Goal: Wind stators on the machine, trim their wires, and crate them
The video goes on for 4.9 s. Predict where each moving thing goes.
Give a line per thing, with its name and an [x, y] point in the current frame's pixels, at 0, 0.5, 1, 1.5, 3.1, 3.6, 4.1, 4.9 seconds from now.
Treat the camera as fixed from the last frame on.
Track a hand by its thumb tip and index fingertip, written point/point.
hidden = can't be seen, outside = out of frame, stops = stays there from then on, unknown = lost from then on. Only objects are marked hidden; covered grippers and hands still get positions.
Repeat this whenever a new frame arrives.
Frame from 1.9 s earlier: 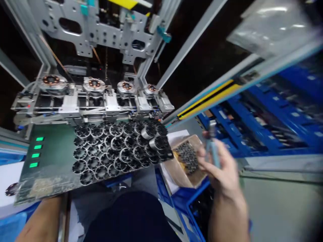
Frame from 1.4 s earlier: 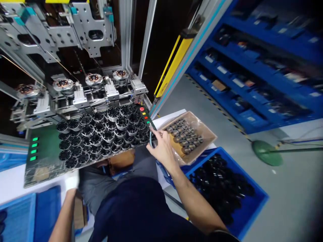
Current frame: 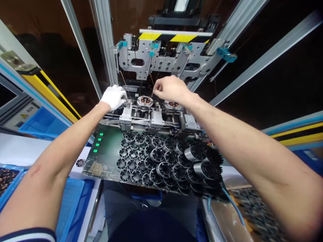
copper-wound stator: [122, 98] [116, 113] [111, 128] [106, 141] hidden [107, 136] stops
copper-wound stator: [145, 101] [143, 99] [113, 134] [112, 141] hidden [118, 138] stops
copper-wound stator: [173, 104] [173, 104] [173, 104] [173, 104] [176, 100] [172, 77] [86, 155] [106, 145]
copper-wound stator: [202, 106] [202, 106] [202, 106] [202, 106] [202, 104] [205, 126] [108, 155] [117, 147]
right hand: [152, 94]/[153, 93] [142, 110]/[145, 109] [117, 143]/[120, 138] [116, 143]/[117, 139] [194, 101]/[198, 100] [214, 144]/[215, 147] [106, 170]/[103, 161] [186, 182]/[184, 177]

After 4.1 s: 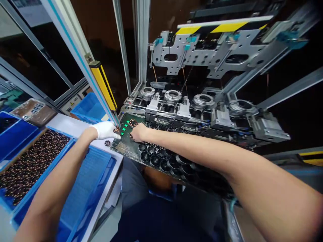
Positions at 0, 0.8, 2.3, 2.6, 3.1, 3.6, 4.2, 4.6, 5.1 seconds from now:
copper-wound stator: [117, 131] [132, 127] stops
copper-wound stator: [133, 135] [141, 129] stops
unwound stator with black end caps: hidden hidden [155, 84] [153, 95] [188, 126] [208, 154] [181, 130] [178, 130] [157, 75]
unwound stator with black end caps: hidden hidden [194, 98] [194, 100] [228, 124] [262, 164] [219, 136] [206, 132] [189, 86]
left hand: [120, 137]/[112, 134] [176, 159]/[178, 151] [163, 94]/[157, 78] [162, 101]/[154, 89] [194, 143]/[178, 113] [219, 178]/[202, 134] [187, 143]/[178, 117] [184, 146]/[179, 119] [160, 85]/[162, 66]
right hand: [131, 145]/[129, 139] [207, 167]/[205, 164] [187, 104]/[188, 93] [185, 104]/[189, 96] [227, 134]/[230, 118] [247, 186]/[255, 147] [220, 149]/[220, 132] [204, 147]/[199, 121] [181, 95]/[187, 80]

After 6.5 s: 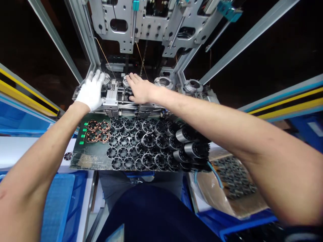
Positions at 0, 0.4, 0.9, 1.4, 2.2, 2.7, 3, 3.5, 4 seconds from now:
unwound stator with black end caps: hidden hidden [141, 131] [143, 87] [149, 77] [141, 84] [143, 90] [247, 166] [227, 167]
unwound stator with black end caps: hidden hidden [207, 142] [202, 90] [216, 87] [203, 91] [208, 91] hidden hidden
left hand: [112, 100]/[103, 73] [143, 142]/[146, 131] [150, 142]/[147, 126] [154, 98]/[148, 82] [160, 80]/[156, 66] [156, 96]/[147, 83] [154, 99]/[146, 85] [286, 219]/[300, 150] [270, 206]/[257, 174]
right hand: [129, 95]/[123, 76] [161, 140]/[165, 135] [188, 145]/[187, 137] [184, 99]/[187, 87] [199, 95]/[198, 79] [185, 98]/[189, 86] [189, 98]/[194, 87] unknown

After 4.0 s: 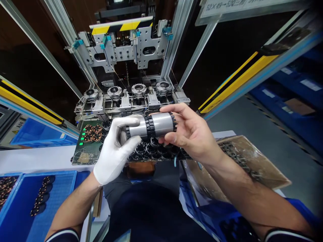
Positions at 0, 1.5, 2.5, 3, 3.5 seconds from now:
unwound stator with black end caps: [136, 127] [141, 79] [139, 86] stops
unwound stator with black end caps: [163, 124] [167, 79] [161, 87] [165, 82] [165, 82]
left hand: [143, 138]/[138, 124] [144, 86]/[143, 80] [94, 104]/[91, 89] [112, 96]/[112, 83] [78, 160]/[75, 154]
right hand: [160, 140]/[162, 112] [165, 84]/[166, 75] [165, 100]/[160, 81] [134, 94]/[133, 82] [187, 141]/[191, 143]

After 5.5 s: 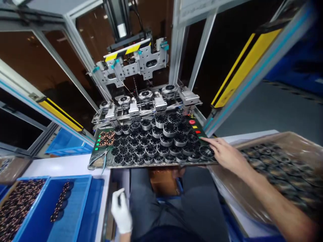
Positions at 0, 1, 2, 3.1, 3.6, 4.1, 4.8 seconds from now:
pair of steel stator cores: hidden hidden hidden [231, 237] [222, 225] [223, 224] [213, 214]
left hand: [122, 192]/[125, 191] [226, 210]/[219, 210] [307, 157]/[297, 147] [220, 208]/[236, 217] [213, 203]/[226, 208] [216, 208]/[229, 213] [223, 214]/[215, 205]

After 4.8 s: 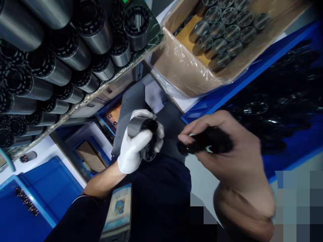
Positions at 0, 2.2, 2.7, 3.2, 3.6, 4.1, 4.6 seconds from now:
pair of steel stator cores: [145, 136] [147, 132] [149, 129] [158, 136] [166, 142] [165, 142] [162, 144]
handful of black plastic end caps: [206, 141] [176, 158] [201, 165] [272, 122] [248, 105] [265, 126] [205, 149]
left hand: [154, 131]/[149, 119] [125, 112]/[151, 111] [135, 119]/[133, 106] [151, 118]/[163, 125] [159, 117]/[172, 125] [161, 121]/[170, 126] [156, 131]/[167, 125]
right hand: [178, 140]/[190, 137] [156, 150]/[155, 145] [158, 167]/[181, 168] [252, 111]/[237, 112] [237, 104]/[242, 100] [243, 121]/[256, 120] [179, 135]/[177, 135]

